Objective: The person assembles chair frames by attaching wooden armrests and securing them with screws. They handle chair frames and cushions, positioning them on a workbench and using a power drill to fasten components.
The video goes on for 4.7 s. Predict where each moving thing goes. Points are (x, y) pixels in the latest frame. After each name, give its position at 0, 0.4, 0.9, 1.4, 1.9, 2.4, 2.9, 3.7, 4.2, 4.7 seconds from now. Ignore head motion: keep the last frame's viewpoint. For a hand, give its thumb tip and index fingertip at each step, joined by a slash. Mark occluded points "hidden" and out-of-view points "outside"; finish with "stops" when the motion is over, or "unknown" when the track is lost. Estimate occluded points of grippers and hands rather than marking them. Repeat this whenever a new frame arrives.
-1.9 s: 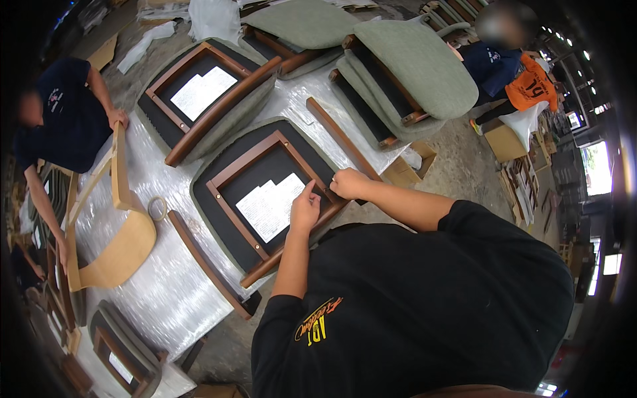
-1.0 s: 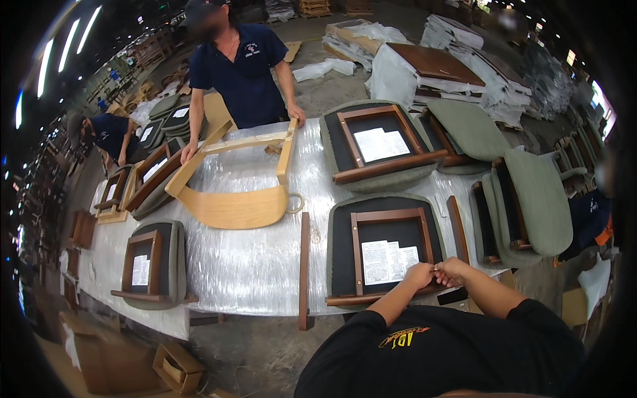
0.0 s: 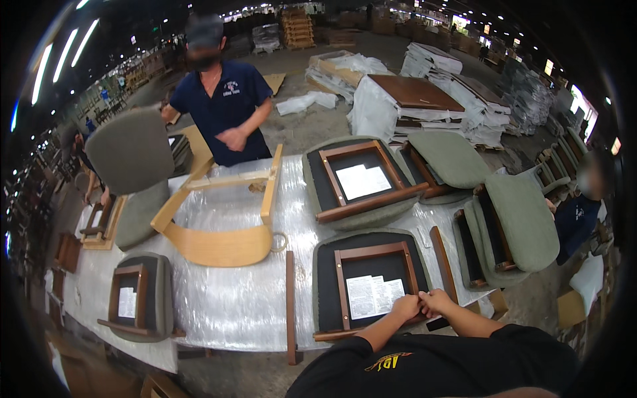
black hex key: (420, 298) (423, 286) (351, 266) hidden hidden hidden hidden (356, 308) hidden hidden
left hand: (422, 302)/(420, 302) (355, 285)/(345, 277) (346, 287)/(334, 272) (347, 272)/(341, 258) (345, 267)/(343, 259) (344, 262)/(341, 254) (347, 263)/(341, 253) (329, 323)/(328, 317) (345, 317)/(343, 313) (344, 315)/(343, 313)
right hand: (419, 292)/(424, 303) (415, 289)/(425, 291) (347, 261)/(355, 263) (344, 273)/(344, 263) (347, 273)/(347, 270) (344, 270)/(342, 265) (336, 263)/(343, 263) (355, 310)/(363, 308) (350, 322)/(351, 318) (347, 326)/(348, 322)

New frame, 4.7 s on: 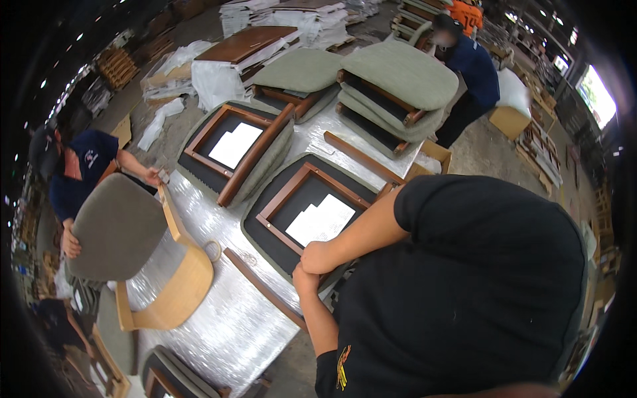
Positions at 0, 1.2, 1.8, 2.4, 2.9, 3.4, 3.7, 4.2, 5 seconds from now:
dark wooden L-shaped armrest: (364, 159) (364, 159) (361, 156) (417, 155) (391, 187) (372, 188) (375, 188) (391, 181) (394, 178)
dark wooden L-shaped armrest: (264, 289) (264, 289) (264, 289) (256, 281) (250, 293) (251, 291) (257, 297) (237, 349) (295, 307)
left hand: (310, 261)/(309, 259) (285, 188)/(264, 192) (288, 213)/(269, 205) (290, 279)/(284, 284) (272, 305)/(278, 313) (277, 305)/(286, 315) (296, 319)/(289, 329) (281, 350)/(264, 351) (308, 300)/(289, 296)
right hand: (318, 267)/(317, 263) (344, 253)/(347, 238) (375, 183)/(379, 174) (419, 165)/(420, 159) (384, 185)/(381, 177) (381, 199)/(378, 185) (379, 200)/(374, 193) (385, 196)/(384, 193) (385, 190)/(386, 193)

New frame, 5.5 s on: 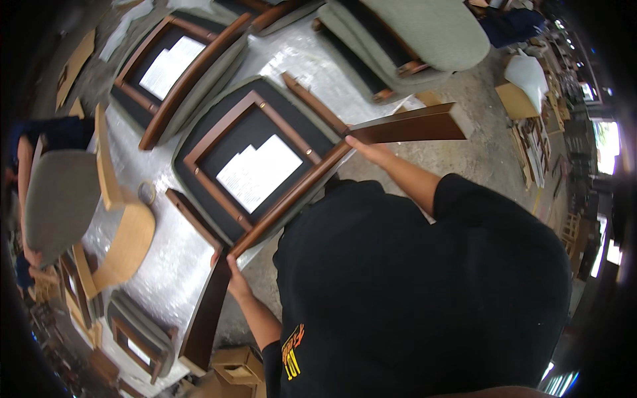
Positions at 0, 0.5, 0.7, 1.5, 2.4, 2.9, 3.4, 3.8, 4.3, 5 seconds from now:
green chair seat with wooden frame: (255, 164) (255, 164) (255, 164) (302, 116) (413, 6) (408, 20) (435, 9) (442, 9) outside outside
green chair seat with wooden frame: (174, 70) (174, 70) (174, 70) (174, 70) (174, 70) (174, 70) (174, 70) (174, 70) (176, 73) (254, 162)
dark wooden L-shaped armrest: (368, 127) (370, 69) (337, 95) hidden (328, 81) stops
dark wooden L-shaped armrest: (214, 269) (156, 296) (190, 266) (195, 234) stops
black hex key: (311, 98) (311, 98) (311, 98) (311, 98) (311, 98) (311, 98) (311, 98) (311, 98) (311, 98) (302, 83)
left hand: (231, 256)/(218, 252) (198, 316)/(187, 321) (219, 293)/(211, 299) (259, 192)/(258, 189) (399, 12)/(383, 27) (306, 24)/(306, 37) (420, 34)/(409, 30) (424, 41)/(417, 38) (200, 95)/(183, 82) (283, 221)/(280, 201)
right hand: (349, 134)/(352, 131) (397, 114)/(404, 99) (359, 129)/(366, 115) (380, 119)/(391, 109) (460, 6)/(467, 7) (481, 2)/(487, 9) (499, 58)/(493, 61) (494, 62)/(489, 65) (438, 140)/(435, 143) (303, 92)/(306, 90)

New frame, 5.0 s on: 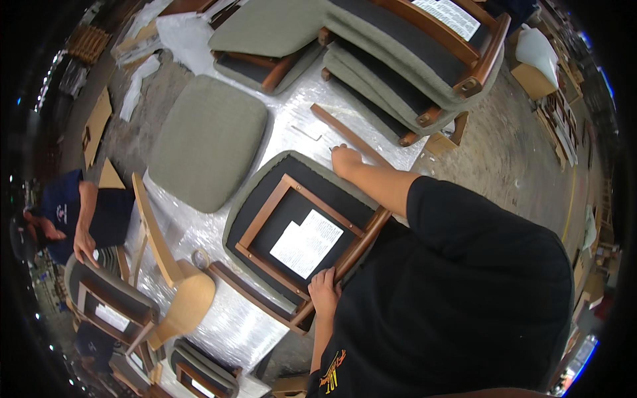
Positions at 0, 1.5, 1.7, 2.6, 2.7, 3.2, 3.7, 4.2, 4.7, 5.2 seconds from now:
black hex key: (332, 150) (310, 174) (309, 167) (337, 193) (353, 206) (358, 216) (359, 201) (308, 217) (261, 232) (278, 243)
left hand: (338, 283)/(333, 269) (304, 184)/(305, 179) (312, 175)/(313, 175) (290, 208)/(287, 202) (308, 231)/(308, 226) (339, 235)/(336, 225) (362, 213)/(358, 211) (355, 223)/(350, 212) (277, 257)/(256, 258) (261, 250)/(248, 245)
right hand: (336, 159)/(337, 155) (305, 180)/(315, 182) (309, 174)/(309, 173) (329, 197)/(334, 192) (350, 214)/(356, 209) (360, 225)/(364, 221) (362, 219)/(364, 211) (357, 218)/(361, 212) (251, 252)/(258, 247) (256, 261)/(258, 254)

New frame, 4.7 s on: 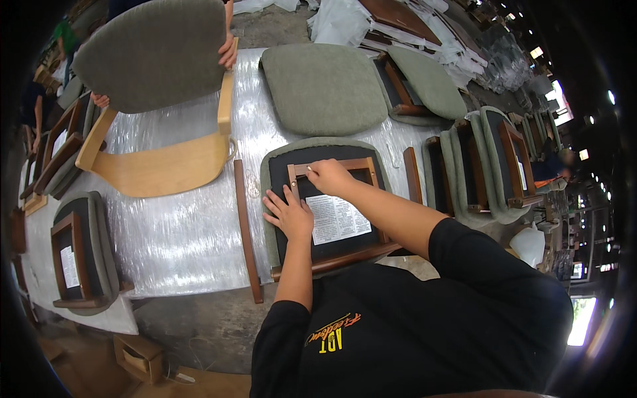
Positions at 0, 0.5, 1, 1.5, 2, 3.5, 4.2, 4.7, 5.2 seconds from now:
dark wooden L-shaped armrest: (413, 177) (413, 177) (413, 177) (413, 177) (413, 177) (413, 177) (413, 177) (422, 194) (474, 231)
dark wooden L-shaped armrest: (246, 231) (246, 231) (246, 231) (246, 231) (246, 231) (246, 231) (246, 231) (246, 231) (248, 214)
black hex key: (302, 174) (304, 195) (306, 217) (308, 238) (301, 237) hidden (398, 185) stops
left hand: (303, 202)/(284, 186) (300, 183)/(293, 170) (299, 180)/(296, 170) (281, 248)/(279, 241) (301, 246)/(302, 236) (304, 192)/(297, 173) (339, 148)/(312, 145) (312, 183)/(300, 166) (285, 233)/(271, 223)
right hand: (308, 173)/(313, 177) (295, 186)/(301, 182) (293, 192)/(294, 182) (314, 237)/(319, 236) (312, 252)/(313, 248) (403, 200)/(403, 205) (342, 267)/(349, 256) (409, 228)/(419, 225) (453, 250)/(457, 246)

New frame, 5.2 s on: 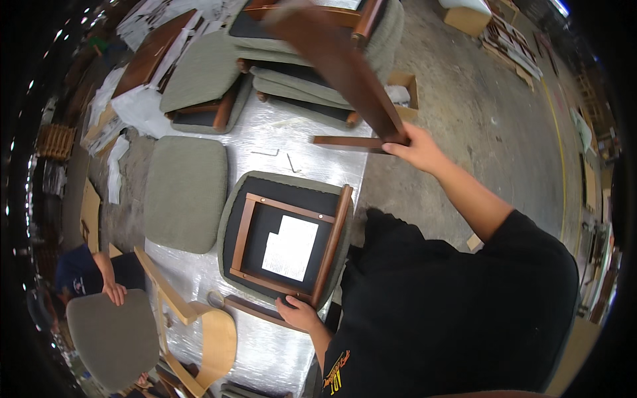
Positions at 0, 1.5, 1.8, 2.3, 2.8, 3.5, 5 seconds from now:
dark wooden L-shaped armrest: (373, 114) (349, 168) (349, 165) (350, 160) (350, 160) (348, 170) (317, 154)
dark wooden L-shaped armrest: (264, 313) (274, 314) (278, 335) (305, 340) (307, 337) (304, 331) (257, 312)
left hand: (287, 299)/(277, 301) (314, 324)/(313, 336) (315, 354)/(316, 361) (309, 331)/(296, 333) (310, 329)/(294, 330) (310, 317)/(308, 317) (280, 310)/(269, 314)
right hand: (385, 153)/(385, 138) (349, 187)/(339, 170) (344, 183)/(337, 164) (344, 179)/(341, 165) (345, 178)/(343, 164) (346, 191)/(339, 170) (307, 217)/(315, 203)

